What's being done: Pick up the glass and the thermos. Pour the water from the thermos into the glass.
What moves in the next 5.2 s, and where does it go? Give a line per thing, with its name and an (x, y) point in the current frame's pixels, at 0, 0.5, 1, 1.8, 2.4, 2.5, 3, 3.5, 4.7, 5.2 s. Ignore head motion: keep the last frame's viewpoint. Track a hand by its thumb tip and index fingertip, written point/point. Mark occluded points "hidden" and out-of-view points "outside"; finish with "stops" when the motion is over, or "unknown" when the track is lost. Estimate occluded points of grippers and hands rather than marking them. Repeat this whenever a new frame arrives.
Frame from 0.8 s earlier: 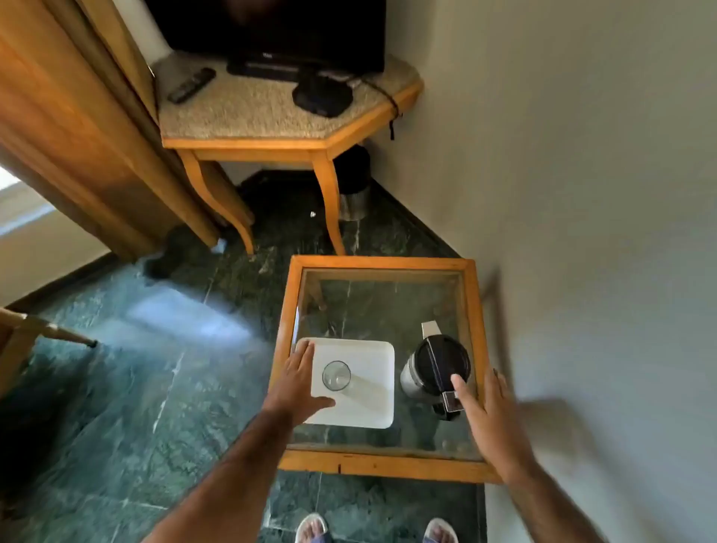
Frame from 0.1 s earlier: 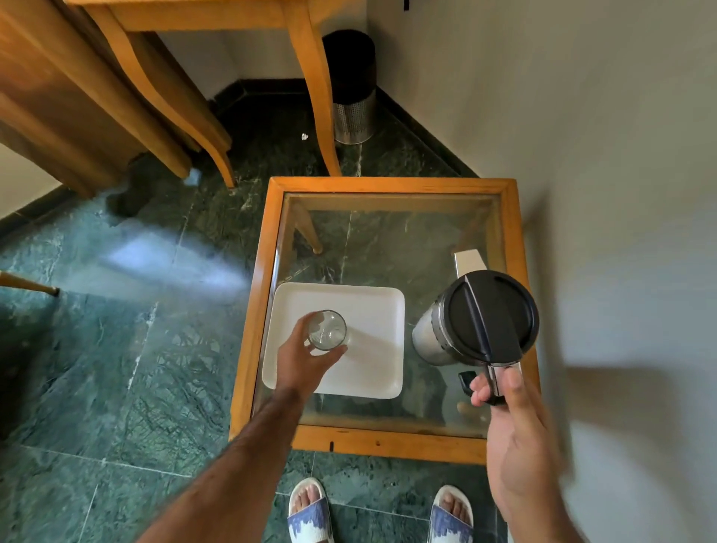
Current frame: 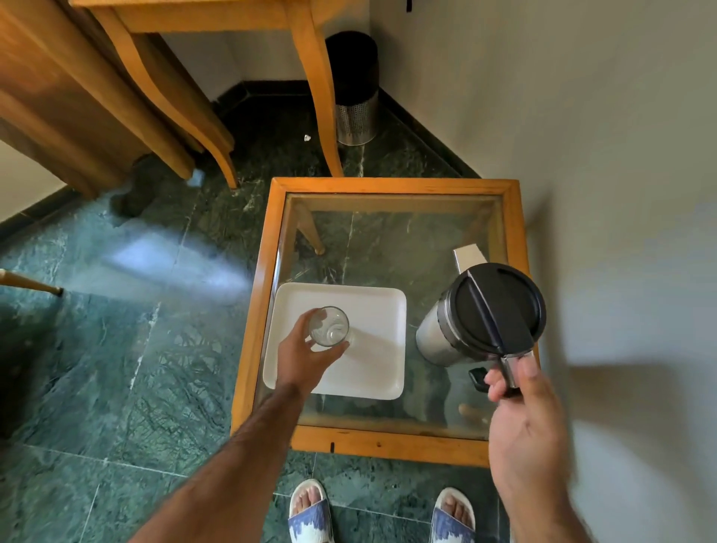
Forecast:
clear drinking glass: (328, 328) (326, 262) hidden hidden hidden hidden hidden hidden hidden hidden
steel thermos with black lid and handle: (476, 319) (570, 294) hidden hidden hidden hidden hidden hidden hidden hidden
left hand: (349, 348)/(327, 316) (351, 296)/(320, 239) unknown
right hand: (526, 359)/(499, 371) outside/(669, 337) unknown

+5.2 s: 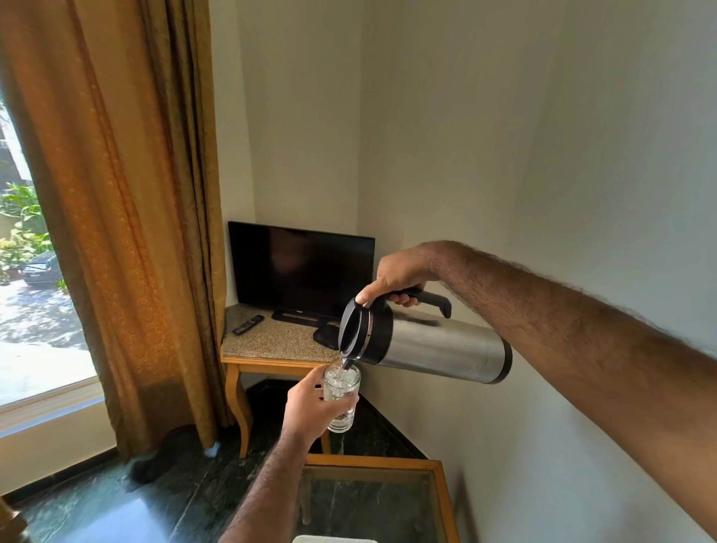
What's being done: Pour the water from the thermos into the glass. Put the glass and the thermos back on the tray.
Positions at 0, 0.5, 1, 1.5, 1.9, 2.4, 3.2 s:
clear drinking glass: (341, 397) (344, 391) (340, 432) (334, 511) outside outside outside
steel thermos with black lid and handle: (423, 341) (412, 380) (419, 426) (425, 474) (423, 509) (420, 530) outside
left hand: (356, 402)/(340, 371) (359, 398)/(340, 366) (357, 443)/(332, 415) (346, 531)/(333, 500) outside/(336, 535) outside outside
right hand: (359, 299)/(392, 307) (407, 285)/(429, 328) (454, 397)/(445, 410) (456, 479)/(447, 481) (453, 527)/(448, 525) outside outside

